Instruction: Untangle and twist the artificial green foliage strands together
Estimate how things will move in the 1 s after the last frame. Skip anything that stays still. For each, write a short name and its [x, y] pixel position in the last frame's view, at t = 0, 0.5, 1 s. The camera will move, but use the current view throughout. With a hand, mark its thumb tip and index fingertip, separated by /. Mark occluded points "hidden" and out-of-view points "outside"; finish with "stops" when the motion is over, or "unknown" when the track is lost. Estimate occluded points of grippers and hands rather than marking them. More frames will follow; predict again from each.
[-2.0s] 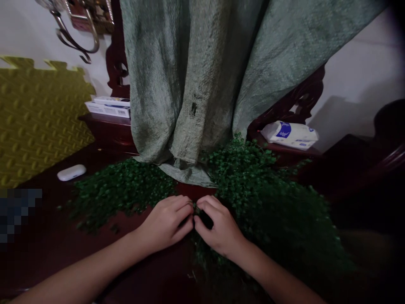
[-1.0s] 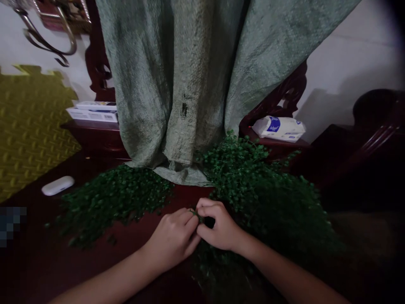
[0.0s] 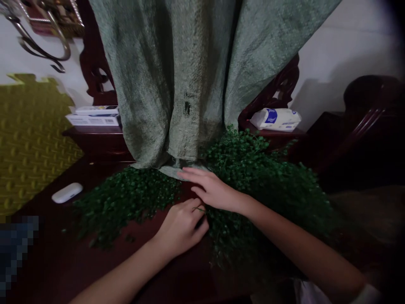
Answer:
small green artificial foliage sprig: [202, 210] [204, 207] [199, 226]
left hand: [204, 215]/[203, 221] [201, 206]/[206, 208] [196, 203]/[203, 201]
right hand: [198, 181]/[179, 176] [219, 202]/[225, 202] [212, 192]/[217, 190]

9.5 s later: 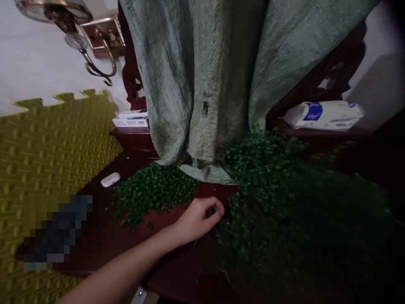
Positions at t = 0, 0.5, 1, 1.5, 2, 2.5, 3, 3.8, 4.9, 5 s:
thin green artificial foliage stem: hidden hidden [235, 206] [232, 217] [242, 207] [245, 210] [242, 216] [244, 222] [245, 219] [246, 219]
left hand: [223, 212]/[224, 216] [240, 209]/[238, 202] [226, 203]/[222, 203] [220, 207]/[220, 205] [205, 184]/[209, 186] [208, 190]/[214, 191] [228, 206]/[230, 209] [220, 205]/[221, 211] [225, 203]/[230, 209] [225, 203]/[229, 210]

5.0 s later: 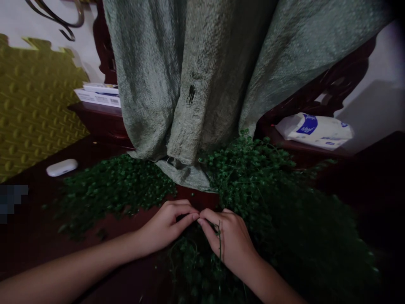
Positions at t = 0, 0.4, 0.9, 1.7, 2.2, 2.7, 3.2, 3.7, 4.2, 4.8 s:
thin green artificial foliage stem: [220, 236] [217, 242] [218, 243] [209, 243] [218, 241] [217, 230] [218, 230] [218, 236] [217, 246] [215, 259]
left hand: [199, 215]/[203, 222] [198, 210]/[198, 223] [200, 214]/[202, 223] [203, 219]/[199, 231] [197, 205]/[199, 214] [178, 187]/[179, 184] [189, 210]/[200, 207] [194, 213]/[198, 211] [200, 222]/[200, 223] [193, 222]/[186, 232]
right hand: [203, 220]/[204, 229] [203, 219]/[198, 218] [205, 219]/[203, 222] [202, 225]/[201, 241] [204, 218]/[208, 230] [208, 216]/[210, 208] [202, 221]/[211, 205] [211, 221]/[204, 201] [204, 228]/[199, 204] [197, 230]/[194, 238]

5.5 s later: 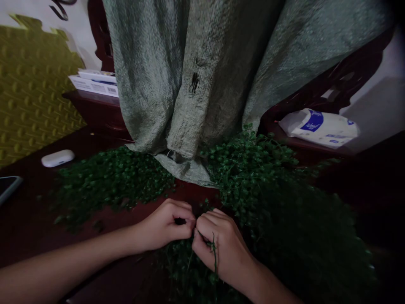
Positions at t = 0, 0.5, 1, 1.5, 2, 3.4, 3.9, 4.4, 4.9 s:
thin green artificial foliage stem: [214, 249] [221, 239] [219, 232] [211, 216] [216, 238] [217, 246] [219, 251] [215, 251] [218, 258]
left hand: [196, 225]/[186, 237] [186, 188]/[191, 189] [176, 186]/[185, 184] [179, 190]/[187, 192] [200, 225]/[198, 214] [201, 218]/[195, 226] [201, 223]/[197, 229] [203, 225]/[197, 229] [195, 202]/[193, 206]
right hand: [199, 233]/[205, 245] [200, 215]/[205, 221] [197, 216]/[199, 208] [209, 214]/[204, 201] [205, 224]/[199, 208] [202, 224]/[203, 238] [201, 227]/[207, 247] [201, 228]/[206, 251] [205, 224]/[210, 250]

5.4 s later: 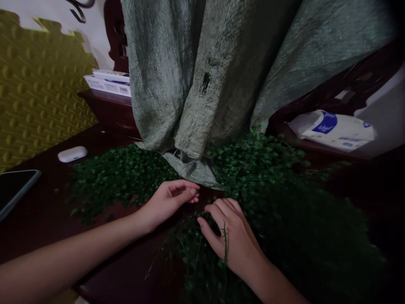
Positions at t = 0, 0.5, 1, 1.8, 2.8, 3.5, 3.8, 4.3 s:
thin green artificial foliage stem: [225, 237] [232, 225] [225, 234] hidden [208, 240] [211, 230] [212, 233] [213, 236]
left hand: [201, 190]/[200, 189] [195, 188]/[195, 187] [172, 177]/[177, 176] [199, 201]/[203, 196] [204, 211]/[203, 205] [203, 209]/[206, 207] [207, 220]/[205, 215] [206, 220]/[202, 224]
right hand: [203, 217]/[202, 217] [207, 211]/[206, 196] [216, 217]/[206, 206] [219, 207]/[213, 205] [204, 222]/[205, 216] [212, 216]/[203, 219] [212, 215]/[204, 209] [210, 217]/[204, 218]

